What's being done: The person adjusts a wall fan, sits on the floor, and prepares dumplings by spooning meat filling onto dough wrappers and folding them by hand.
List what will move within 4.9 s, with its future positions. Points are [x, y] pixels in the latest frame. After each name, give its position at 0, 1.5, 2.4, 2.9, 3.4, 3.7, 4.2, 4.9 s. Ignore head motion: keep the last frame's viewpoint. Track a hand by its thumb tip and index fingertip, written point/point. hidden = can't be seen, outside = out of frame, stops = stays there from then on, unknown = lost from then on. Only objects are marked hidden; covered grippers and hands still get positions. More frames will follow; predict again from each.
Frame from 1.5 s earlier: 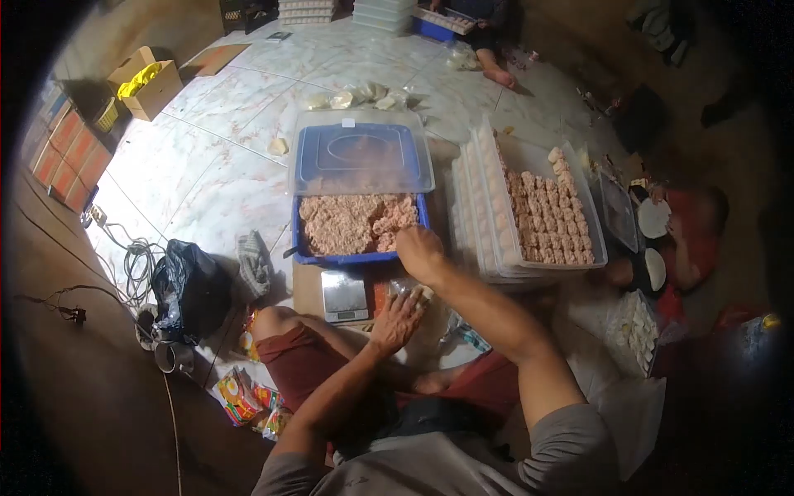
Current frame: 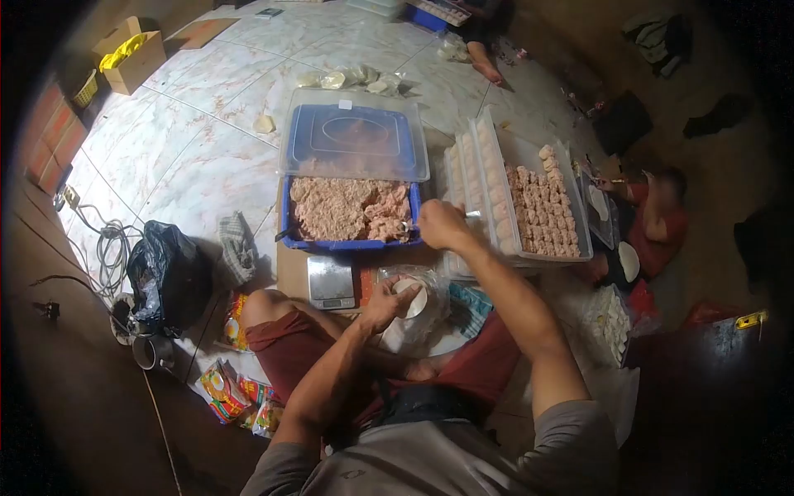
metal fork: [428, 224] [416, 271] [412, 228] [416, 268] [419, 219] [429, 234] [428, 275] [447, 290]
round dumpling wrapper: [411, 299] [365, 270] [377, 280] [378, 273] [384, 253] [380, 268] [391, 273] [406, 288]
left hand: [416, 286]/[417, 287] [340, 233]/[386, 237] [340, 253]/[382, 261] [344, 241]/[391, 243] [346, 222]/[392, 227] [338, 233]/[393, 244] [354, 249]/[400, 247] [383, 260]/[416, 269]
right hand: [426, 224]/[425, 225] [440, 276]/[428, 270] [429, 235]/[421, 227] [431, 275]/[432, 271] [425, 227]/[425, 222] [439, 244]/[437, 243] [443, 288]/[443, 291] [458, 294]/[458, 291]

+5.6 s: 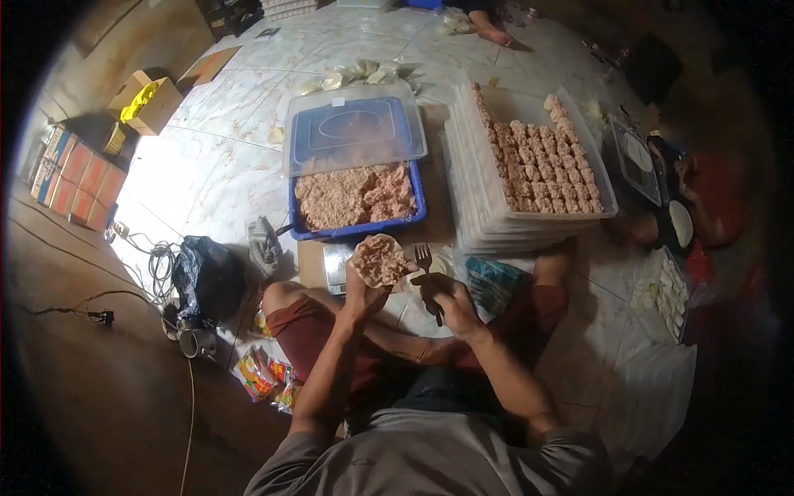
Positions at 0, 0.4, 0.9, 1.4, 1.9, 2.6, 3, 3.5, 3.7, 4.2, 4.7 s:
metal fork: [427, 270] [424, 270] [426, 283] [443, 270] [441, 284] [430, 268] [428, 248] [429, 279] [420, 276] [424, 277] [425, 267]
round dumpling wrapper: [378, 260] [378, 256] [372, 252] [387, 268] [386, 269] [396, 268] [370, 271] [406, 265] [403, 262] [397, 265] [394, 265]
left hand: [408, 275]/[393, 248] [411, 265]/[394, 253] [400, 262]/[379, 238] [413, 278]/[388, 252] [421, 286]/[400, 259] [409, 280]/[396, 270] [403, 288]/[383, 268] [422, 279]/[412, 262] [419, 274]/[413, 260] [413, 279]/[402, 262] [412, 271]/[405, 256]
right hand: [428, 287]/[419, 286] [433, 293]/[421, 288] [431, 299]/[417, 295] [448, 291]/[439, 285] [446, 307]/[438, 302] [436, 277]/[432, 272] [433, 263]/[433, 267] [453, 285]/[450, 282] [451, 286]/[448, 282] [449, 281]/[448, 278] [442, 281]/[440, 277]

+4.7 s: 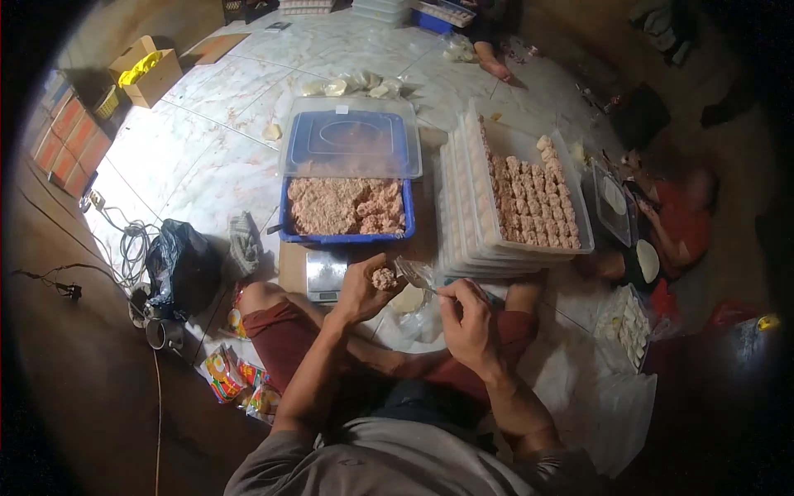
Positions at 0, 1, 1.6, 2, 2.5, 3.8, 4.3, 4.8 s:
metal fork: [422, 283] hidden [422, 237] [422, 237] [422, 237] [422, 237] [422, 237] [412, 228]
round dumpling wrapper: [385, 278] [379, 241] [544, 142] stops
round dumpling wrapper: hidden hidden [422, 286] [422, 286] [422, 286] [422, 286] [407, 281] [392, 277]
teal checked cloth: [478, 302] [478, 302] [478, 302] [478, 302] [478, 302] [384, 277] [451, 297] [442, 309]
left hand: [404, 286]/[398, 270] [357, 242]/[375, 232] [413, 259]/[412, 257] [398, 272]/[396, 269] [392, 282]/[389, 276] [379, 270]/[395, 265] [412, 298]/[411, 286] [388, 293]/[391, 285]
right hand: [437, 297]/[436, 293] [391, 215]/[400, 205] [545, 145]/[544, 142] [545, 160]/[546, 161] [550, 153]/[549, 154] [404, 296]/[404, 282] [455, 309]/[462, 298] [429, 237]/[435, 232]

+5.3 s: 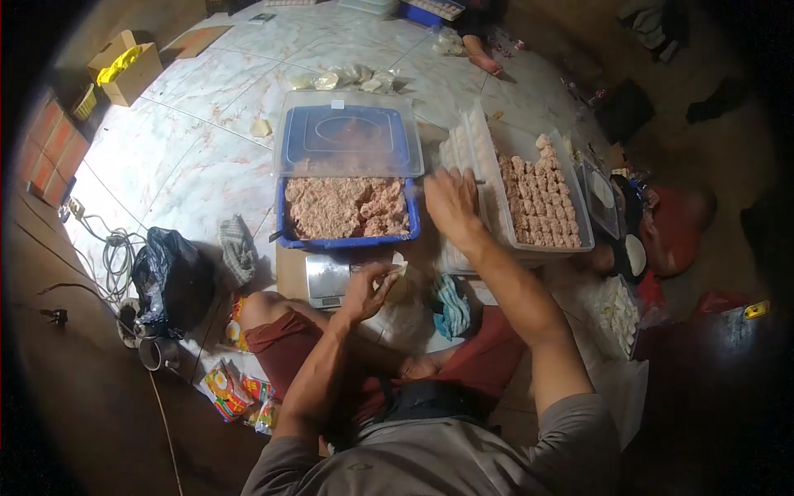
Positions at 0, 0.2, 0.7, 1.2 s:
metal fork: [437, 186] [425, 184] [423, 200] [413, 205]
round dumpling wrapper: [397, 264] [399, 272] [387, 290] [383, 293]
right hand: [431, 193]/[432, 195] [414, 195]/[416, 197] [416, 220]/[411, 219] [426, 205]/[423, 205]

